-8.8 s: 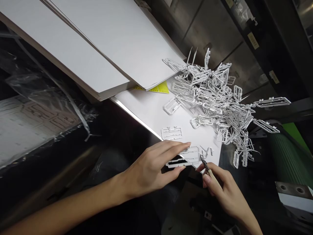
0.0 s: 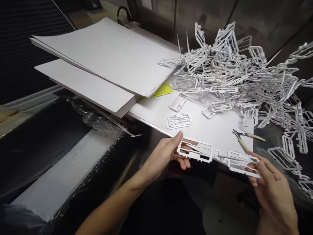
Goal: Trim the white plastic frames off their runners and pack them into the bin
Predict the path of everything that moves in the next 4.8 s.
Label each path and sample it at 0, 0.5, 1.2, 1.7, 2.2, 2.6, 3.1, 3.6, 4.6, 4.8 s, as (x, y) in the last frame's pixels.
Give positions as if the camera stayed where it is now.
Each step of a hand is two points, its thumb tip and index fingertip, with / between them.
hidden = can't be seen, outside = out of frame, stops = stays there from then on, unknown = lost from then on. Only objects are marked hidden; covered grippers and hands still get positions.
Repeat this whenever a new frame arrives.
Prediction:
cream-handled cutters: (245, 139) (245, 139) (245, 139) (255, 143) (236, 173) (235, 172) (232, 168) (248, 161) (251, 132) (253, 139)
white plastic frame: (195, 150) (189, 147) (190, 150) (189, 147) (198, 149) (200, 152) (200, 151) (183, 131) (179, 122) (179, 122)
white plastic frame: (244, 164) (244, 167) (241, 156) (244, 137) (262, 135) (266, 142) (253, 140) (227, 128) (215, 151) (215, 155)
curly white plastic runner: (220, 157) (215, 157) (215, 153) (214, 141) (227, 142) (229, 147) (224, 144) (209, 124) (231, 129) (225, 129)
left hand: (187, 132)/(194, 148) (182, 132)/(180, 150) (178, 147)/(181, 135) (177, 147)/(179, 137) (186, 151)/(186, 141) (187, 154)/(188, 143) (196, 160)/(198, 139) (183, 140)/(184, 123) (199, 138)/(213, 155) (203, 143)/(226, 173)
right hand: (254, 159)/(247, 153) (272, 169)/(261, 159) (257, 152)/(259, 136) (252, 153)/(247, 143) (228, 172)/(221, 162) (228, 172)/(221, 164) (226, 168)/(227, 177) (232, 159)/(238, 165) (228, 136)/(239, 134) (225, 139)/(238, 139)

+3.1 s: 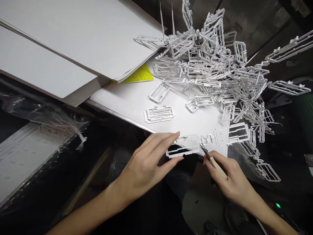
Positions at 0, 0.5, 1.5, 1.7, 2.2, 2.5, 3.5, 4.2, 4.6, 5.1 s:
cream-handled cutters: (212, 161) (226, 154) (233, 127) (234, 134) (228, 155) (222, 166) (216, 167) (218, 149) (229, 137) (258, 143)
white plastic frame: (182, 146) (166, 125) (161, 116) (161, 116) (161, 116) (161, 116) (161, 116) (161, 116) hidden hidden
white plastic frame: (232, 134) (210, 123) (198, 146) (197, 150) (190, 144) (186, 140) (185, 149) (171, 130) (163, 117) (162, 117)
white plastic frame: (249, 149) (249, 149) (249, 149) (249, 149) (249, 149) (249, 149) (249, 149) (249, 149) (249, 149) (261, 152)
white plastic frame: (268, 172) (268, 172) (268, 172) (268, 172) (268, 172) (268, 172) (268, 172) (268, 172) (268, 172) (249, 146)
curly white plastic runner: (207, 139) (194, 118) (214, 124) (208, 124) (216, 136) (213, 133) (211, 145) (213, 150) (215, 153) (215, 153)
curly white plastic runner: (259, 160) (259, 160) (259, 160) (259, 160) (259, 160) (259, 160) (259, 160) (259, 160) (259, 160) (284, 161)
left hand: (178, 156)/(182, 134) (165, 136)/(166, 116) (182, 133)/(195, 150) (186, 138)/(207, 166) (189, 146)/(178, 141) (185, 142)/(172, 136) (184, 152)/(173, 143) (171, 135)/(160, 126) (160, 115)/(152, 107) (190, 146)/(195, 140)
right hand: (207, 162)/(208, 170) (213, 153)/(218, 157) (212, 131)/(221, 129) (210, 134)/(220, 133) (225, 146)/(220, 149) (219, 167)/(213, 164) (209, 168)/(205, 167) (215, 153)/(213, 155) (226, 138)/(228, 132) (252, 146)/(257, 144)

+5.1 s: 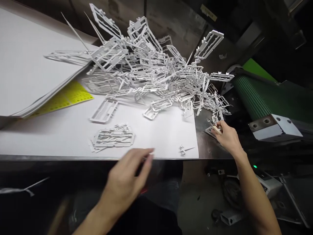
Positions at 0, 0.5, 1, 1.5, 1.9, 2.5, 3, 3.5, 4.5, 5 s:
cream-handled cutters: (218, 127) outside (236, 148) (199, 146) (214, 141) (210, 135) (182, 175) (165, 179) (169, 185) (168, 170)
white plastic frame: (220, 135) (229, 136) (168, 160) (104, 177) (122, 171) (124, 186) (125, 181) (125, 183) (129, 189) (134, 176)
white plastic frame: (213, 132) (299, 121) (217, 155) (165, 158) (170, 148) (171, 147) (167, 140) (171, 138) (183, 144) (172, 137)
curly white plastic runner: (183, 151) (201, 139) (212, 137) stops
curly white plastic runner: (235, 136) (255, 129) (194, 156) (137, 165) (148, 158) (149, 164) (146, 158) (149, 158) (156, 166) (154, 154)
left hand: (149, 157)/(153, 149) (202, 148)/(204, 148) (158, 149)/(163, 161) (87, 165)/(103, 170) (93, 189)/(102, 179) (112, 184)/(129, 176) (110, 179)/(126, 171) (109, 185)/(124, 175) (115, 191)/(125, 181) (124, 177)/(134, 169)
right hand: (215, 131)/(218, 128) (311, 124)/outside (219, 152)/(225, 148) (182, 154)/(185, 145) (193, 145)/(201, 138) (210, 138)/(201, 134) (178, 183)/(176, 174) (156, 185)/(156, 182) (161, 188)/(160, 179) (162, 172)/(167, 180)

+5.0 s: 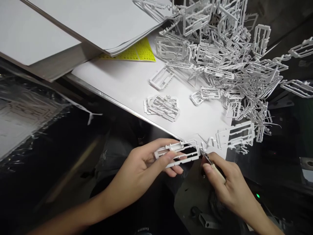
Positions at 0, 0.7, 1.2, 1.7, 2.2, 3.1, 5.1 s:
cream-handled cutters: (211, 164) (231, 155) (223, 148) (243, 190) (244, 203) (230, 183) (251, 173)
white plastic frame: (177, 153) (167, 105) stops
white plastic frame: (236, 136) (214, 146) (213, 149) (215, 153) (204, 167) (190, 178) hidden
curly white plastic runner: (209, 143) (201, 154) (201, 157) (211, 177) (208, 192) (203, 181) hidden
left hand: (179, 152)/(182, 147) (168, 100)/(169, 93) (200, 162)/(198, 156) (221, 175)/(212, 173) (211, 167)/(205, 160) (181, 175)/(182, 169) unknown
right hand: (205, 163)/(205, 173) (213, 150)/(224, 153) (207, 148)/(212, 146) (229, 182)/(233, 184) (226, 190)/(232, 199) (220, 179)/(222, 183) (247, 172)/(246, 174)

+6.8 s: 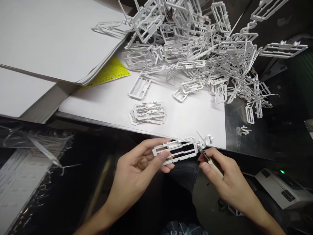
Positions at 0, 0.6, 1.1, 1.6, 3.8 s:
cream-handled cutters: (210, 163) (206, 151) (209, 138) (206, 117) (206, 117)
white plastic frame: (149, 112) (149, 112) (149, 112) hidden (192, 111)
white plastic frame: (175, 151) (176, 145) (137, 123) (135, 105) (192, 111)
curly white plastic runner: (205, 141) (199, 134) (248, 137) (248, 137) hidden
left hand: (170, 151)/(169, 141) (173, 145)/(170, 137) (141, 123)/(133, 114) (134, 102)/(132, 98) (207, 113)/(199, 102)
right hand: (201, 161)/(201, 165) (200, 151)/(203, 160) (208, 137)/(210, 135) (244, 142)/(247, 123) (284, 175)/(299, 162)

